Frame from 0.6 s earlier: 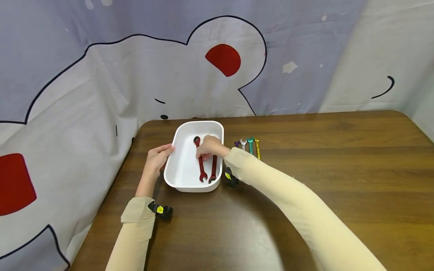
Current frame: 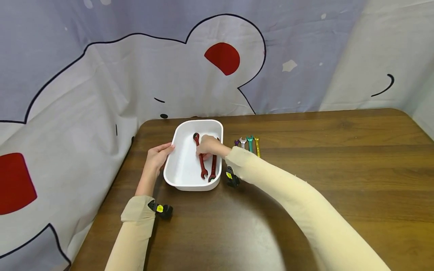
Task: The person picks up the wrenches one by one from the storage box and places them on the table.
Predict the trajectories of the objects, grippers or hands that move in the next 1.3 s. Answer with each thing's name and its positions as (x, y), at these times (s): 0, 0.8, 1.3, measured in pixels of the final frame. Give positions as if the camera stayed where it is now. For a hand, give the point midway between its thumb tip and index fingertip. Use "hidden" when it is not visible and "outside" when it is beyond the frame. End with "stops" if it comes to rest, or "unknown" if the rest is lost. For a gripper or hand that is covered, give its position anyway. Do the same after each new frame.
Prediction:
red combination wrench: (201, 157) (198, 152) (200, 148)
right hand: (198, 152) (195, 148) (196, 143)

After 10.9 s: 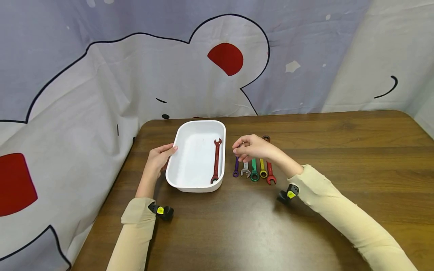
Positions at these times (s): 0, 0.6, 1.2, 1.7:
right hand: (231, 151) (220, 148) (211, 145) (206, 144)

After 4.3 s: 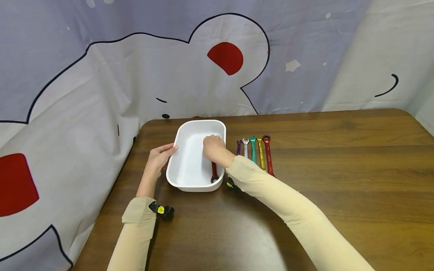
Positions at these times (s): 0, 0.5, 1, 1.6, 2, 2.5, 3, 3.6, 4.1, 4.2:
red combination wrench: (214, 161) (213, 161) (210, 161) (210, 161) (210, 161) (209, 160) (205, 158) (206, 157) (208, 155) (209, 153)

